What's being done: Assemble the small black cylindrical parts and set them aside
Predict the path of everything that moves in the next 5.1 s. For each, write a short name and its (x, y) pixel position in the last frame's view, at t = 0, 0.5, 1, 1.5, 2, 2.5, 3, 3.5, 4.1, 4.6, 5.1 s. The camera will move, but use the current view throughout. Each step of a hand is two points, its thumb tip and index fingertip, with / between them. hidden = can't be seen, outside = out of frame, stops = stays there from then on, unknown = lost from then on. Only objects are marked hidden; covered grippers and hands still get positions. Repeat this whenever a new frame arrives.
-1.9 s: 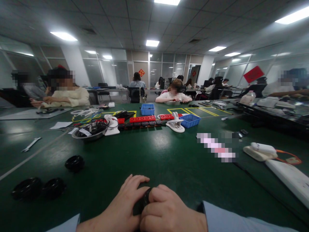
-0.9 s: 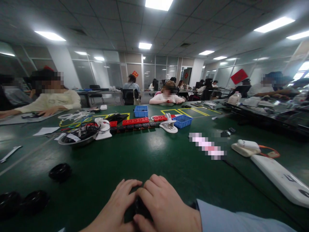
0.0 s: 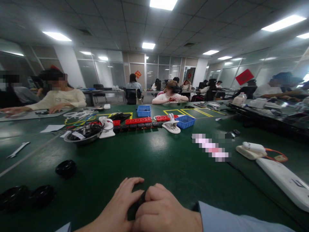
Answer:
left hand: (140, 220)/(149, 195) (138, 218)/(149, 196) (137, 217)/(149, 192) (140, 219)/(149, 191) (141, 221)/(148, 198) (147, 221)/(147, 195) (145, 218)/(149, 191) (144, 216)/(149, 192) stops
right hand: (136, 231)/(136, 229) (139, 215)/(144, 196) (140, 212)/(146, 201) (150, 218)/(137, 211) (140, 224)/(139, 228) (140, 207)/(141, 196) (144, 208)/(139, 201) (153, 218)/(137, 213) (149, 221)/(141, 223) (141, 212)/(146, 196) (145, 211)/(143, 198)

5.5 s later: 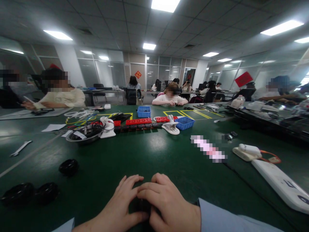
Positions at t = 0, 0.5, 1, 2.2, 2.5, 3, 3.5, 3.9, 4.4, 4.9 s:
small black cylindrical part: (143, 204) (144, 199) (148, 200) (147, 209) (145, 202) (148, 202) (148, 201) (147, 204) (144, 200) (146, 201)
left hand: (143, 216)/(149, 190) (143, 217)/(149, 194) (146, 216)/(149, 192) (146, 220)/(150, 198) (141, 217)/(150, 194) (146, 219)/(150, 195) (146, 218)/(151, 193) (141, 217)/(151, 191) (143, 218)/(150, 198) (146, 222)/(150, 191)
right hand: (154, 213)/(136, 204) (151, 213)/(145, 224) (138, 219)/(146, 189) (153, 218)/(144, 218) (150, 223)/outside (140, 212)/(145, 197) (142, 210)/(143, 197) (147, 211)/(136, 200) (150, 220)/outside (158, 212)/(148, 215)

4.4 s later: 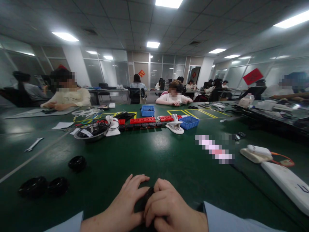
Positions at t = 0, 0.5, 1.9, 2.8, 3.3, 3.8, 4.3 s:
small black cylindrical part: (149, 198) (151, 199) (154, 190) (156, 207) (152, 196) (151, 192) (156, 208)
left hand: (148, 215)/(154, 196) (151, 219)/(154, 190) (166, 204)/(146, 185) (152, 219)/(168, 208) (155, 213)/(147, 192) (160, 203)/(145, 187) (147, 214)/(170, 210)
right hand: (156, 218)/outside (163, 211)/(153, 213) (150, 207)/(157, 190) (160, 231)/(150, 205) (149, 222)/(153, 196) (147, 213)/(154, 192) (156, 231)/(150, 206)

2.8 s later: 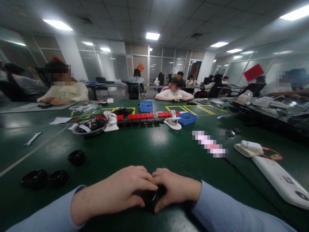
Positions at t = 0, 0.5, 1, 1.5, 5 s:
small black cylindrical part: (152, 197) (148, 187) (148, 183) (152, 197) hidden
left hand: (148, 206)/(163, 197) (151, 202)/(144, 183) (156, 193)/(142, 178) (143, 203)/(164, 199) (140, 187)/(157, 181)
right hand: (155, 217)/(147, 195) (145, 209)/(150, 186) (144, 202)/(150, 183) (151, 217)/(146, 196) (143, 188)/(141, 179)

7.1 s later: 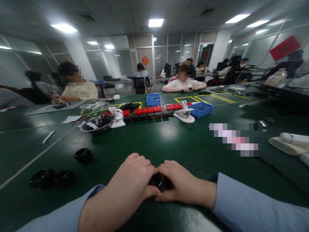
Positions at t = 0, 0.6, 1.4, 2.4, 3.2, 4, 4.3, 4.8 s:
left hand: (157, 195)/(155, 178) (168, 188)/(149, 176) (154, 194)/(166, 185) (161, 194)/(169, 177) (155, 190)/(151, 178) (165, 193)/(165, 169) (152, 193)/(172, 186) (154, 194)/(168, 184)

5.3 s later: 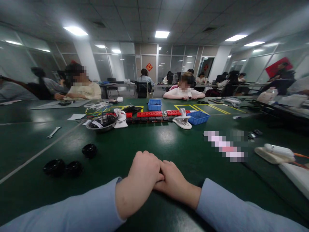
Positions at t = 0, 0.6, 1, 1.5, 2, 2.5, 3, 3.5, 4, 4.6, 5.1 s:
small black cylindrical part: (158, 179) (158, 179) (158, 178) (160, 176) (158, 172) (159, 178) (159, 175) (159, 173) (160, 170) (154, 176) (154, 174)
left hand: (161, 174)/(153, 172) (151, 185)/(164, 178) (153, 186)/(161, 174) (158, 183)/(151, 174) (163, 178)/(152, 166) (151, 184)/(163, 175) (158, 181)/(152, 173) (161, 179)/(151, 171) (168, 174)/(151, 170) (147, 184)/(138, 180) (156, 193)/(156, 165)
right hand: (151, 182)/(155, 174) (156, 196)/(151, 175) (157, 195)/(151, 175) (153, 191)/(156, 176) (152, 189)/(158, 175) (157, 195)/(151, 174) (154, 193)/(157, 175) (153, 191)/(158, 174) (147, 190)/(158, 172) (158, 172)/(159, 157) (147, 183)/(149, 166)

